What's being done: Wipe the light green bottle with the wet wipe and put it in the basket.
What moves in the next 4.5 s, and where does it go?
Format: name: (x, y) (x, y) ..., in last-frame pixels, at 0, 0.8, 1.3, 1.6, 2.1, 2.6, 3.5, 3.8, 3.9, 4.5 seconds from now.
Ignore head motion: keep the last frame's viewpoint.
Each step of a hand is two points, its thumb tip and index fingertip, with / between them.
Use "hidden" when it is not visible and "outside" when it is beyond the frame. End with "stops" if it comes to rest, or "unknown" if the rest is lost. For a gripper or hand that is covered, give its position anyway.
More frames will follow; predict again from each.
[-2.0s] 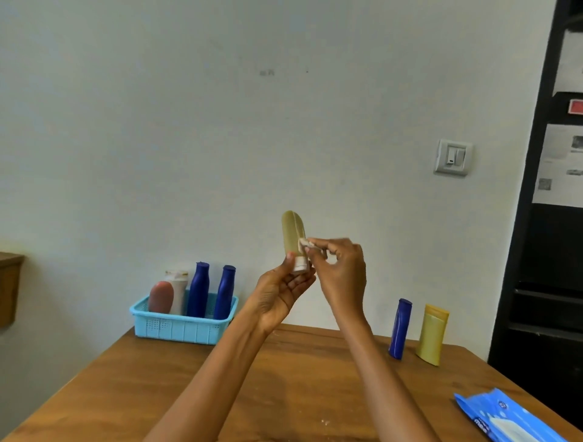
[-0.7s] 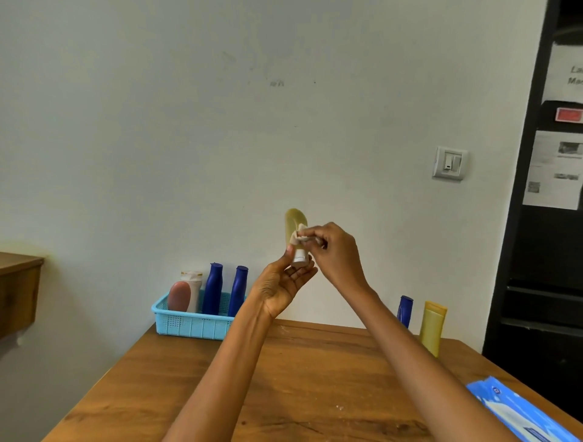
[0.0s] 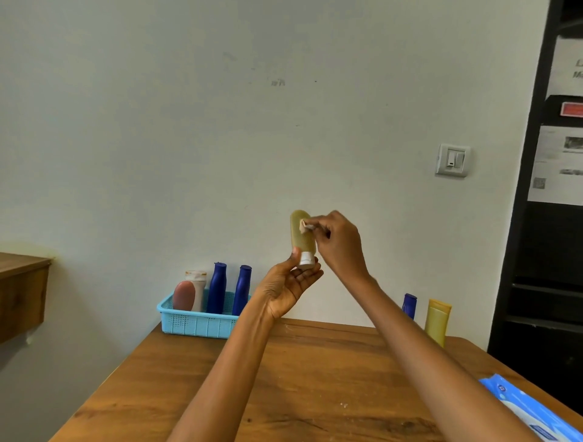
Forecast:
light green bottle: (303, 238) (295, 242) (295, 242) (281, 245) (287, 244) (290, 250) (315, 251) (299, 243) (295, 242) (288, 244)
crumpled white wet wipe: (305, 226) (293, 222) (289, 219) (279, 263) (298, 244) (303, 249) (326, 248) (314, 244) (308, 249) (293, 254)
left hand: (301, 249)/(314, 256) (295, 252)/(307, 259) (291, 251)/(302, 261) (277, 249)/(291, 258) (284, 249)/(296, 258) (293, 264)/(279, 259) (315, 268)/(308, 257) (309, 264)/(296, 251) (304, 263)/(291, 251) (289, 264)/(293, 252)
right hand: (315, 226)/(306, 221) (306, 223)/(295, 214) (299, 218)/(288, 212) (290, 264)/(280, 263) (302, 248)/(299, 236) (297, 251)/(297, 248) (326, 252)/(320, 252) (305, 255)/(312, 244) (303, 259)/(308, 249) (301, 269)/(292, 253)

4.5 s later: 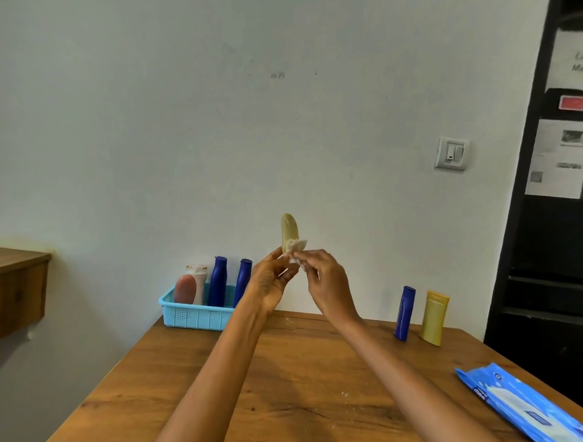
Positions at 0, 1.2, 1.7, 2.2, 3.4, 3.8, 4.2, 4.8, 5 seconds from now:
light green bottle: (290, 237) (296, 249) (294, 248) (291, 248) (291, 242) (280, 243) (274, 245) (298, 259) (300, 259)
crumpled white wet wipe: (295, 247) (293, 227) (285, 230) (295, 233) (301, 237) (294, 254) (304, 267) (315, 274) (321, 284)
left hand: (290, 256)/(295, 245) (298, 264)/(300, 253) (296, 262)/(299, 253) (292, 266)/(293, 255) (290, 259)/(289, 248) (286, 261)/(285, 253) (292, 260)/(275, 248) (312, 273)/(295, 256) (313, 274)/(298, 258)
right hand: (303, 262)/(294, 246) (295, 230)/(295, 223) (293, 228)/(289, 228) (306, 241)/(300, 230) (305, 244)/(295, 241) (303, 252)/(296, 248) (307, 264)/(298, 265) (311, 270)/(304, 275) (311, 275)/(310, 280)

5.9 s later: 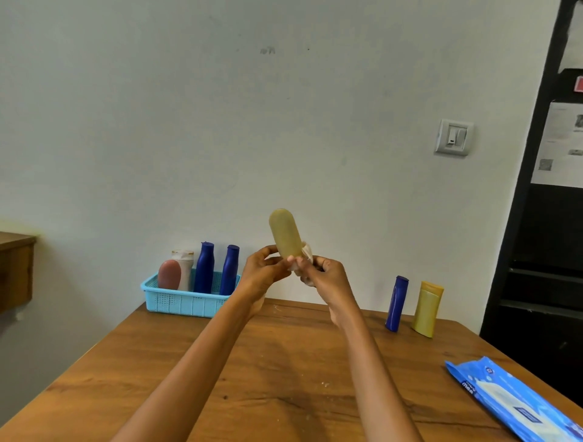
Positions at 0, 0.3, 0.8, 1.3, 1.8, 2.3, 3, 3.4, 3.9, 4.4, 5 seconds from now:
light green bottle: (287, 237) (279, 236) (282, 234) (271, 237) (286, 238) (304, 248) (301, 257) (295, 250) (310, 261) (286, 255) (288, 261)
crumpled white wet wipe: (306, 254) (299, 254) (304, 254) (294, 250) (312, 251) (307, 247) (308, 263) (306, 253) (326, 259) (304, 280) (290, 270)
left hand: (294, 257)/(287, 246) (290, 255)/(281, 246) (292, 257)/(281, 248) (287, 257)/(288, 251) (289, 257)/(298, 255) (304, 269)/(312, 268) (303, 278)/(303, 278) (300, 272)/(299, 269) (309, 283)/(297, 268) (288, 276)/(276, 267) (290, 278)/(279, 273)
right hand: (297, 254)/(295, 259) (291, 256)/(299, 253) (301, 253)/(300, 249) (300, 253)/(299, 248) (321, 249)/(312, 242) (312, 255)/(309, 240) (317, 265)/(309, 265) (308, 265)/(303, 255) (325, 257)/(329, 243) (310, 272)/(317, 257) (291, 278)/(285, 272)

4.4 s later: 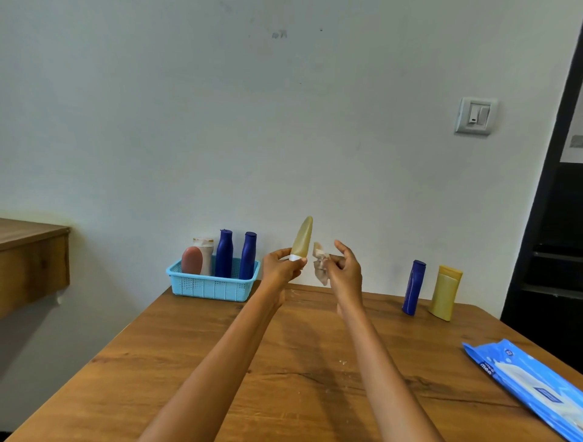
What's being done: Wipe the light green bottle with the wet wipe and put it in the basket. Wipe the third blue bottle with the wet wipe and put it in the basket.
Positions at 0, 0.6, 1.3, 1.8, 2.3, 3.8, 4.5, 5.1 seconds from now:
light green bottle: (302, 240) (305, 245) (259, 249) (224, 241) (205, 250) (202, 267) stops
crumpled white wet wipe: (321, 263) (306, 254) (291, 251) (250, 247) (220, 250) (260, 265) (419, 277) (436, 266)
left hand: (305, 260)/(293, 251) (307, 261)/(296, 257) (255, 270)/(253, 267) (209, 260)/(221, 259) (182, 234)/(189, 239) (257, 244)/(255, 244) (399, 276)/(398, 268) (421, 271)/(414, 260)
right hand: (327, 255)/(333, 241) (308, 262)/(302, 255) (293, 242)/(285, 247) (238, 235)/(237, 231) (215, 240)/(217, 240) (255, 262)/(265, 246) (421, 275)/(421, 270) (440, 264)/(440, 257)

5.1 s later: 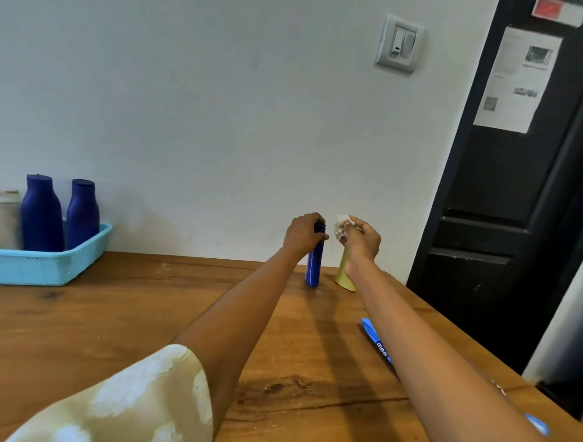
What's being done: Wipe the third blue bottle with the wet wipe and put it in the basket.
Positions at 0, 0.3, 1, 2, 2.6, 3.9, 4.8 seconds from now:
crumpled white wet wipe: (343, 228) (313, 219) (145, 184) (154, 194) (161, 197) (166, 243) (134, 191)
dark blue bottle: (315, 255) (285, 239) (140, 200) (128, 204) (132, 199) (122, 220) (139, 216)
left hand: (326, 235)/(320, 222) (287, 212)/(286, 192) (112, 149)/(115, 133) (95, 157)/(99, 142) (95, 156)/(97, 141) (92, 174)/(94, 161) (118, 196)/(133, 181)
right hand: (346, 225)/(347, 217) (318, 220)/(319, 206) (144, 169)/(141, 160) (152, 184)/(147, 173) (154, 188)/(154, 174) (167, 231)/(157, 231) (133, 194)/(137, 168)

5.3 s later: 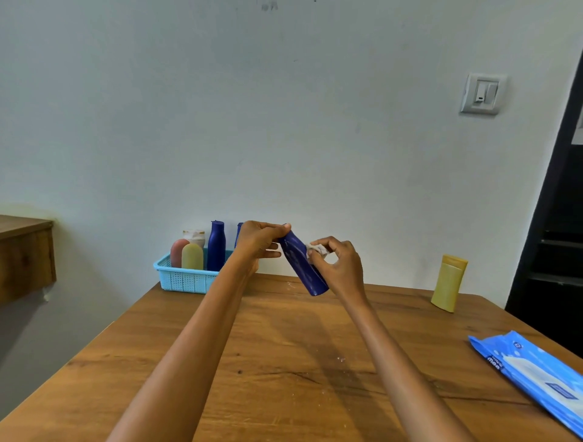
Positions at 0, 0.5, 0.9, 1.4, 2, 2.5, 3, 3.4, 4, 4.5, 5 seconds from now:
crumpled white wet wipe: (316, 252) (307, 238) (318, 268) (312, 251) (320, 238) (307, 247) (315, 253) (309, 234) (308, 253) (320, 274) (306, 245)
dark blue bottle: (302, 262) (304, 264) (286, 254) (305, 275) (310, 267) (300, 260) (300, 258) (309, 261) (311, 268) (294, 250) (306, 256)
left hand: (288, 226)/(284, 229) (295, 226)/(290, 232) (271, 222)/(266, 225) (299, 235)/(288, 239) (302, 239)/(301, 227) (295, 230)/(288, 224) (292, 228)/(284, 224) (304, 232)/(295, 230) (306, 238)/(296, 234) (288, 227)/(276, 220) (305, 233)/(295, 229)
right hand: (308, 252)/(311, 243) (303, 241)/(306, 227) (311, 268)/(313, 258) (305, 253)/(307, 242) (316, 238)/(316, 227) (303, 253)/(305, 244) (306, 250)/(307, 245) (309, 236)/(308, 224) (311, 242)/(309, 234) (321, 265)/(322, 259) (311, 236)/(309, 231)

